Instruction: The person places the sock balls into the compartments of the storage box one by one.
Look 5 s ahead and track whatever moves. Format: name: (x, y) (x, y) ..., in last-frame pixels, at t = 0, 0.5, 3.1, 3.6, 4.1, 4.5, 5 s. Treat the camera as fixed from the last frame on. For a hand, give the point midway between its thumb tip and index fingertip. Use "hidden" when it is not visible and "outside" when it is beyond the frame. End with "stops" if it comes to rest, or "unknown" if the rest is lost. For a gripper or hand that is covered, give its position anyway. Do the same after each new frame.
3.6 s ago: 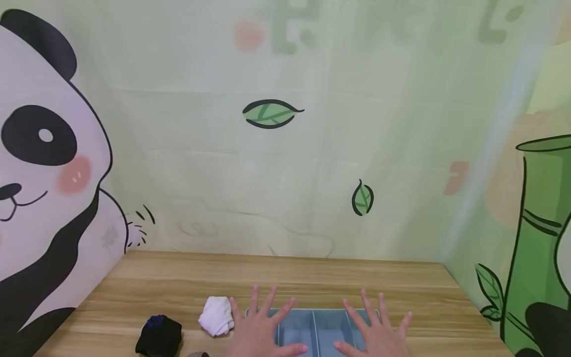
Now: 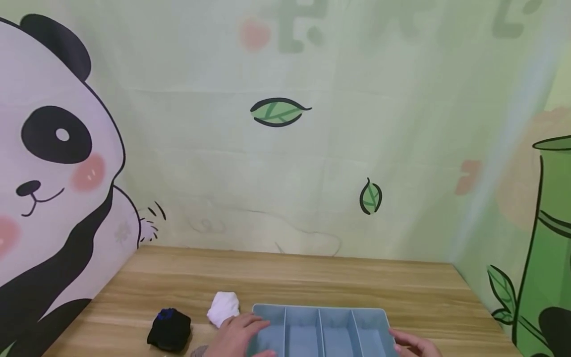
brown-gray sock ball: (200, 352) hidden hidden hidden (217, 351) (216, 340) (227, 332)
left hand: (270, 324) (256, 322) unknown

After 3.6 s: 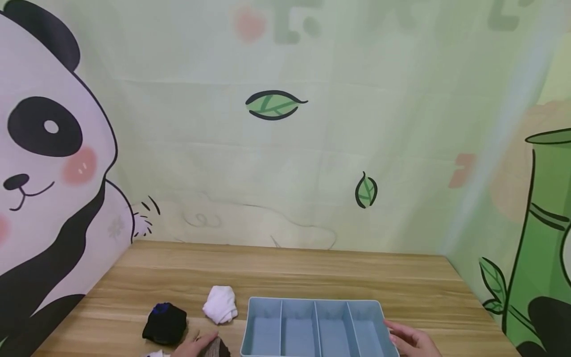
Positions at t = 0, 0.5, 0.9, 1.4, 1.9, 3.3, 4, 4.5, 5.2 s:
brown-gray sock ball: hidden (213, 345) (212, 334) (224, 325) (230, 321) (259, 315) (263, 324) stops

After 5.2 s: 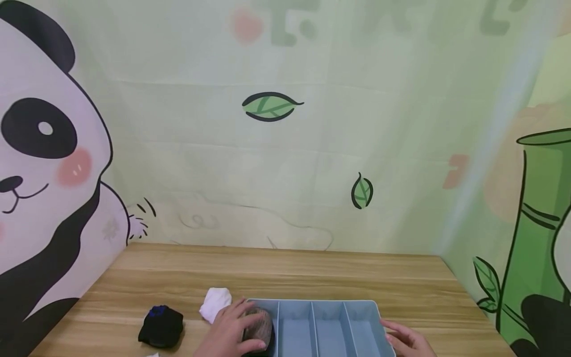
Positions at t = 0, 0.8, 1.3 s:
left hand: (264, 317) (245, 319) (232, 324)

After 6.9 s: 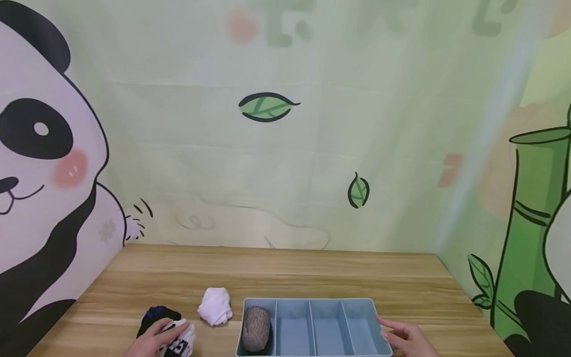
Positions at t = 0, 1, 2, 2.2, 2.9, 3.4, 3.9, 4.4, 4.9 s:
black-and-white patterned sock ball: (177, 339) (189, 328) (219, 312) (226, 312) (248, 308) (266, 312) (281, 316) (290, 322) (295, 327)

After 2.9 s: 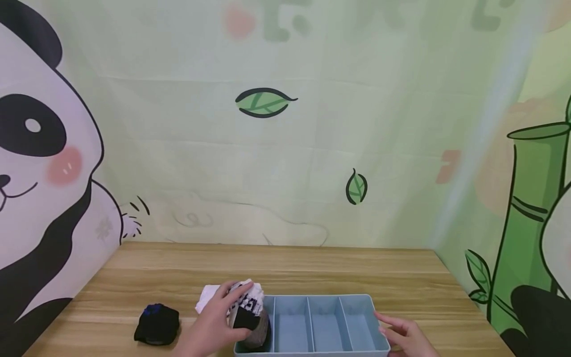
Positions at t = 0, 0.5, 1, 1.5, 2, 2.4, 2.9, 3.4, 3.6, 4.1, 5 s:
black-and-white patterned sock ball: (246, 305) (264, 310) (279, 314) (288, 319) (293, 324) (292, 332) stops
left hand: (253, 296) (268, 298) (283, 301) (290, 307) (294, 314) (294, 312) (288, 309) (279, 307) (273, 304) (257, 299) (224, 296)

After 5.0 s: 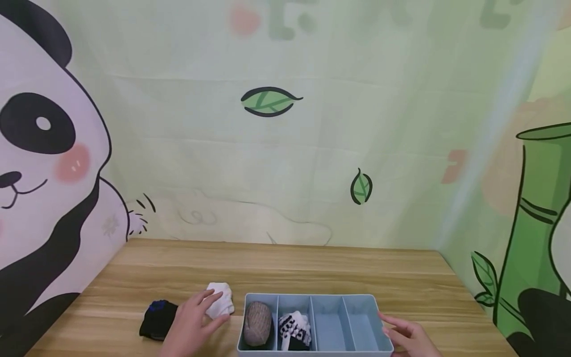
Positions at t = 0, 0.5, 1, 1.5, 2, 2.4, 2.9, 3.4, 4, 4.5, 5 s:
black sock ball with blue patch: (159, 319) (159, 319) (159, 319) (159, 319) (164, 320) (165, 320) (166, 318) (168, 317) (171, 312) (173, 306) (182, 300)
left hand: (228, 294) (211, 295) (189, 296) (180, 298) (179, 302) (181, 303) (183, 303) (182, 302) (178, 301) (181, 297) (191, 290)

